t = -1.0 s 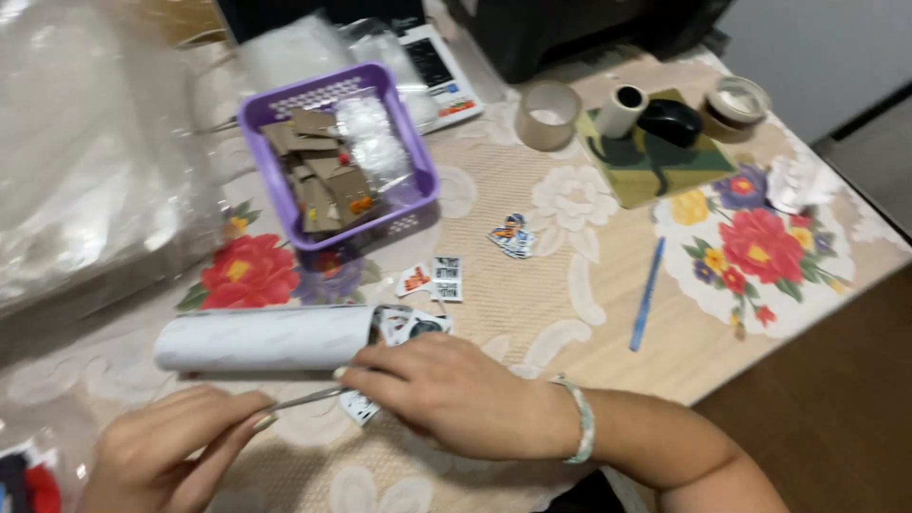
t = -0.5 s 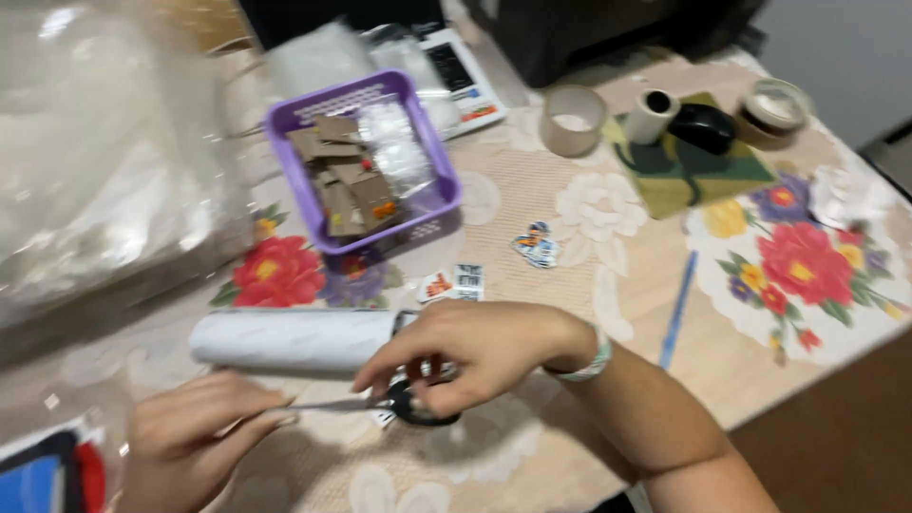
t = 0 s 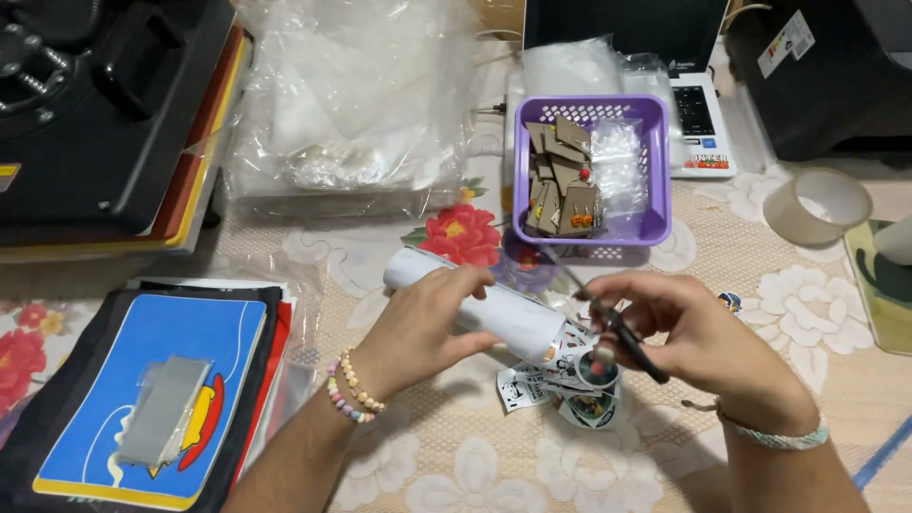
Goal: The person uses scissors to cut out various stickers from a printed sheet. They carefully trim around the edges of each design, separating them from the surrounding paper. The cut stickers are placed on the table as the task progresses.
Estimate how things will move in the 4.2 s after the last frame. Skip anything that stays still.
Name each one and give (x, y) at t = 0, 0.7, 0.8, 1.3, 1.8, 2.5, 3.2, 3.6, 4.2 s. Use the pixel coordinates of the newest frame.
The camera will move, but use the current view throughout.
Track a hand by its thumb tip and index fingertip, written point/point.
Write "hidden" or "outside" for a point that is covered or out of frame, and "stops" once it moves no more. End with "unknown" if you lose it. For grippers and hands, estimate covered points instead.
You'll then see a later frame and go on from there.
black-handled scissors: (598, 306) (730, 283) (749, 284) (760, 322) (759, 332) (742, 328) (797, 353) outside (774, 331)
rolled white sticker sheet: (482, 305) (486, 267) (505, 292) (619, 380) (570, 336) (603, 377) (524, 375) (577, 306) (535, 394)
left hand: (498, 344)/(490, 284) (490, 303)/(491, 216) (492, 308)/(519, 221) (577, 359)/(557, 361) (594, 352)/(598, 345) (620, 401)/(583, 377) (572, 349)/(598, 337) (573, 406)/(586, 376) (590, 329)/(583, 337)
right hand: (591, 359)/(583, 304) (651, 322)/(693, 299) (668, 322)/(708, 298) (690, 368)/(719, 346) (688, 341)/(714, 319) (669, 335)/(704, 321) (664, 333)/(721, 352) (777, 308)/(864, 339) (644, 335)/(711, 336)

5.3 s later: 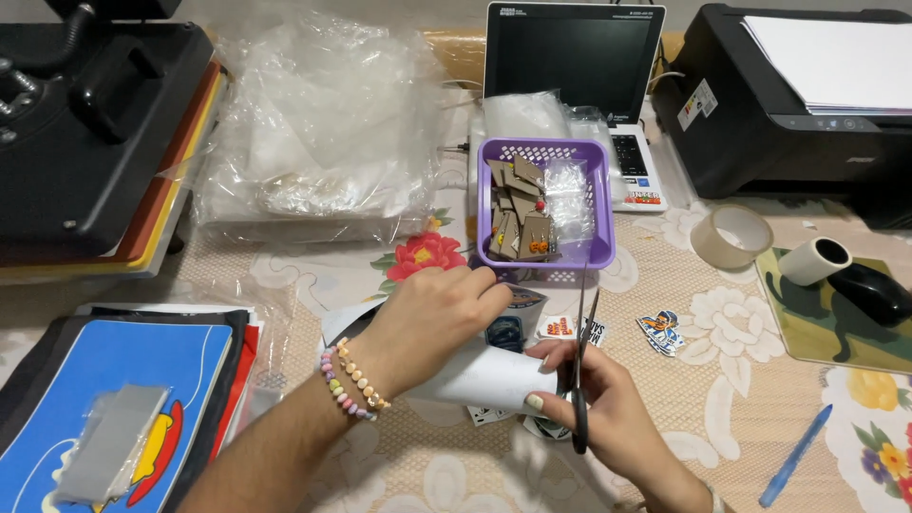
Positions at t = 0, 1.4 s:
black-handled scissors: (580, 359) (614, 503)
rolled white sticker sheet: (463, 368) (448, 441)
left hand: (470, 307)/(483, 312) (493, 438)/(519, 409)
right hand: (531, 399)/(546, 376) outside

